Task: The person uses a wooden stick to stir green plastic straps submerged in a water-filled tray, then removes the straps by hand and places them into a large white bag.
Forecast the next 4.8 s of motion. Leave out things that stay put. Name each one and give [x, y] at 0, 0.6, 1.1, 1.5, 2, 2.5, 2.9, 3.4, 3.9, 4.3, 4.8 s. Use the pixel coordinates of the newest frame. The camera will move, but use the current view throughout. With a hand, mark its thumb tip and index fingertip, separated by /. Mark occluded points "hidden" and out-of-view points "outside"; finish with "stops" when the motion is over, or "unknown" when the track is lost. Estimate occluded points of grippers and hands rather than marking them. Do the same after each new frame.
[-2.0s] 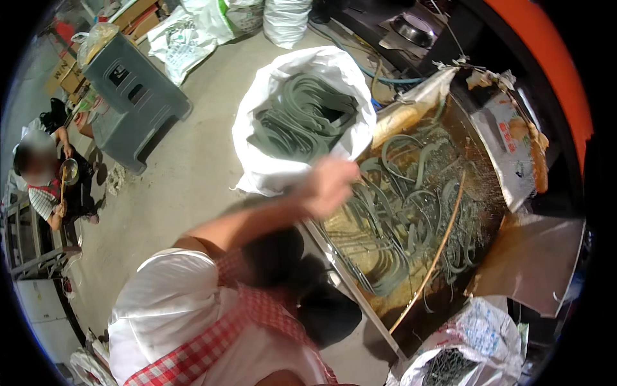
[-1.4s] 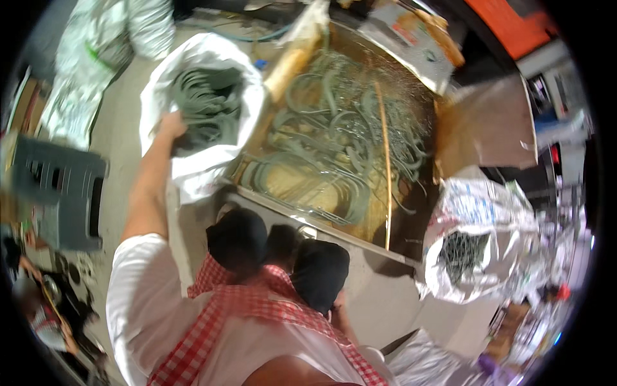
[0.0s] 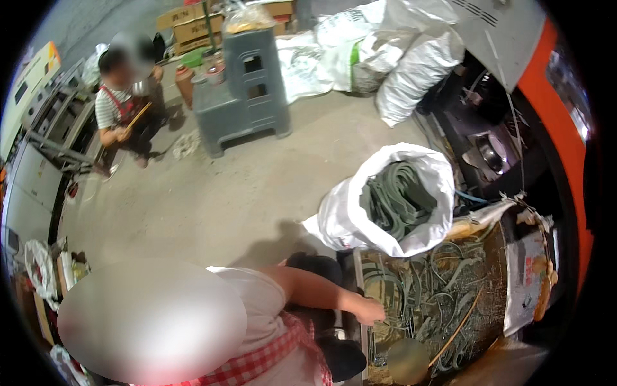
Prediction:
long wooden stick: [453, 336] [408, 355] [414, 353] [396, 368] [402, 366] [406, 357] [412, 356] [392, 383] [384, 385] outside outside
left hand: [367, 320]/[372, 318] [383, 294]/[390, 291] [369, 282]/[375, 281] [367, 292]/[374, 290] [363, 295]/[369, 293] [356, 291]/[362, 292] [360, 293]/[366, 292] [352, 293]/[354, 291] [349, 295]/[355, 290] stops
right hand: [411, 361]/[418, 360] [419, 335]/[427, 333] [385, 362]/[394, 361] outside [380, 377]/[389, 375] [368, 380]/[378, 379] [364, 381]/[371, 380] outside outside outside outside

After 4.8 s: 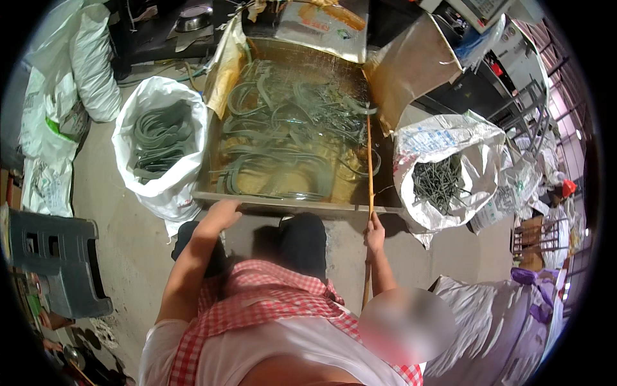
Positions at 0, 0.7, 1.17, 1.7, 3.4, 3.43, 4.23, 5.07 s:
long wooden stick: [371, 203] [321, 117] [315, 149] [330, 176] [362, 163] [362, 161] [315, 148] [320, 149]
left hand: [239, 214]/[238, 205] [250, 211]/[249, 200] [246, 211]/[245, 203] [249, 214]/[249, 203] [253, 212]/[252, 201] [253, 212]/[251, 202] [247, 213]/[246, 204] [250, 216]/[250, 204]
right hand: [369, 220]/[371, 210] [330, 130]/[329, 125] [327, 171]/[326, 163] [343, 211]/[345, 198] [364, 179]/[368, 168] [363, 176]/[366, 164] [324, 163]/[321, 155] [324, 166]/[323, 155]

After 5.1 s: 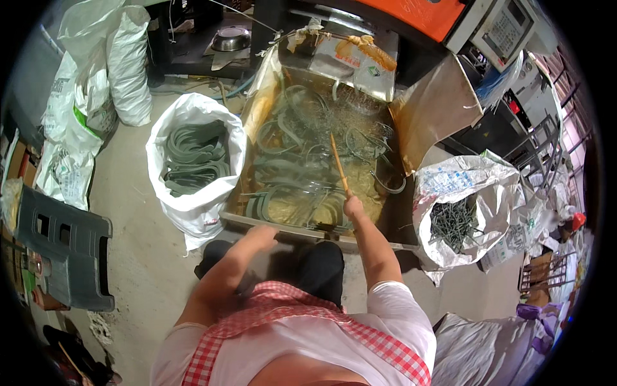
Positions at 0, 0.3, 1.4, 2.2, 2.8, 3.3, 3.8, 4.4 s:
long wooden stick: [345, 185] [349, 200] [378, 207] [364, 151] [405, 171] [380, 202] [363, 197] [397, 236]
right hand: [348, 201]/[347, 191] [356, 220]/[356, 209] [381, 229]/[384, 219] [369, 162]/[368, 159] [396, 167]/[393, 166] [392, 228]/[393, 217] [368, 222]/[371, 210] [395, 299]/[398, 298]

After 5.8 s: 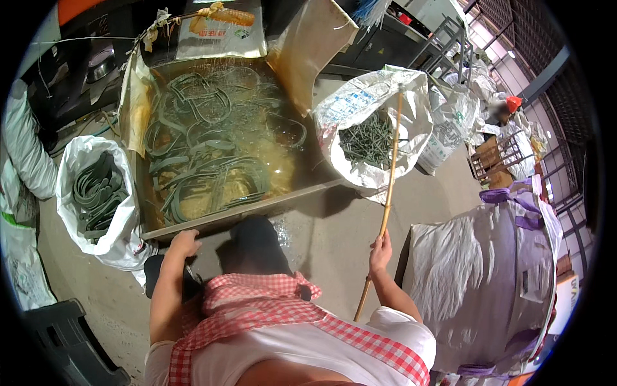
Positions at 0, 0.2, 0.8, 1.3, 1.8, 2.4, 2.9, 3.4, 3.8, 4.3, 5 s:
long wooden stick: [388, 207] [392, 212] [374, 180] [356, 159] stops
bunch of curved green plastic straps: [217, 185] [217, 185] [217, 185] [217, 185] [218, 191] [189, 111] [162, 124] [166, 157] [207, 126] [204, 124] [204, 113]
left hand: [200, 245]/[197, 233] [196, 248]/[193, 237] [199, 240]/[196, 233] [209, 230]/[206, 221] [207, 225]/[206, 213] [181, 123]/[184, 120] [167, 127]/[169, 123] [162, 206]/[174, 172] [186, 185]/[183, 174] [181, 172]/[177, 165] [212, 175]/[207, 172]
right hand: [379, 239]/[385, 230] [384, 233]/[390, 226] [358, 142]/[361, 128] [272, 179]/[278, 173] [262, 188]/[260, 188] [201, 140]/[223, 124] [226, 153]/[222, 157] [213, 128]/[195, 130] [221, 98]/[218, 94] [262, 98]/[258, 94] [226, 112]/[220, 110]

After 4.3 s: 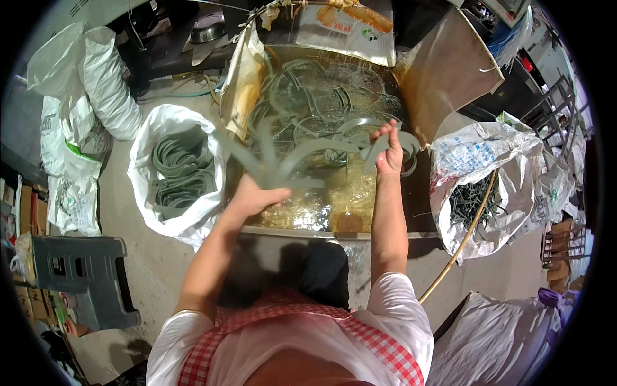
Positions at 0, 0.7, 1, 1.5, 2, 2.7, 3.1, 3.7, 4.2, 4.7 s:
bunch of curved green plastic straps: [333, 150] [329, 137] [383, 126] [347, 90] [268, 143] [382, 61] [277, 177] [243, 179] [249, 198] [254, 196]
left hand: [289, 191]/[285, 178] [317, 193]/[313, 185] [302, 220]/[299, 208] [305, 210]/[300, 196] [300, 194]/[294, 190] [308, 218]/[304, 212] [267, 168]/[299, 158] [256, 171]/[291, 153] [280, 215]/[321, 198] [279, 200]/[305, 187]
right hand: [396, 129]/[392, 121] [361, 142]/[354, 137] [427, 112]/[417, 115] [392, 119]/[389, 128] [365, 178]/[352, 184] [494, 93]/[479, 108] [326, 214]/[329, 200] [331, 201]/[316, 177] [294, 168]/[277, 157] [289, 170]/[272, 164]

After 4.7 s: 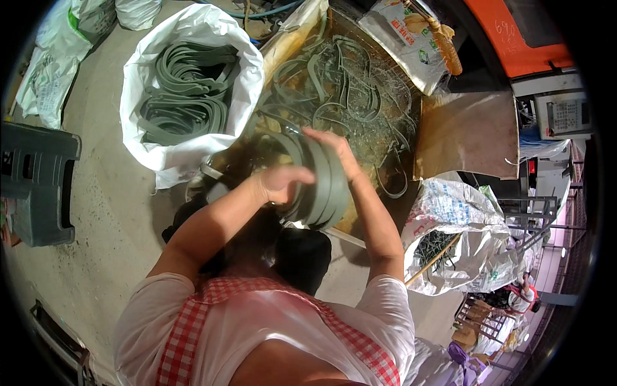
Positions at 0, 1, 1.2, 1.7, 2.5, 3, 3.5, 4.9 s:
bunch of curved green plastic straps: [313, 180] [317, 187] [313, 195] [321, 227] [332, 130] [317, 100] [333, 104] [404, 144]
left hand: [309, 183]/[334, 179] [307, 207]/[312, 203] [303, 221]/[305, 221] [288, 271]/[300, 265] [281, 119]/[287, 106] [290, 139]/[285, 122] [303, 150]/[309, 143] [358, 154]/[356, 144]
right hand: [317, 149]/[303, 134] [329, 157]/[325, 140] [334, 169]/[330, 150] [343, 216]/[337, 170] [356, 134]/[362, 120] [382, 155]/[362, 119] [374, 194]/[331, 178] [404, 252]/[374, 228]

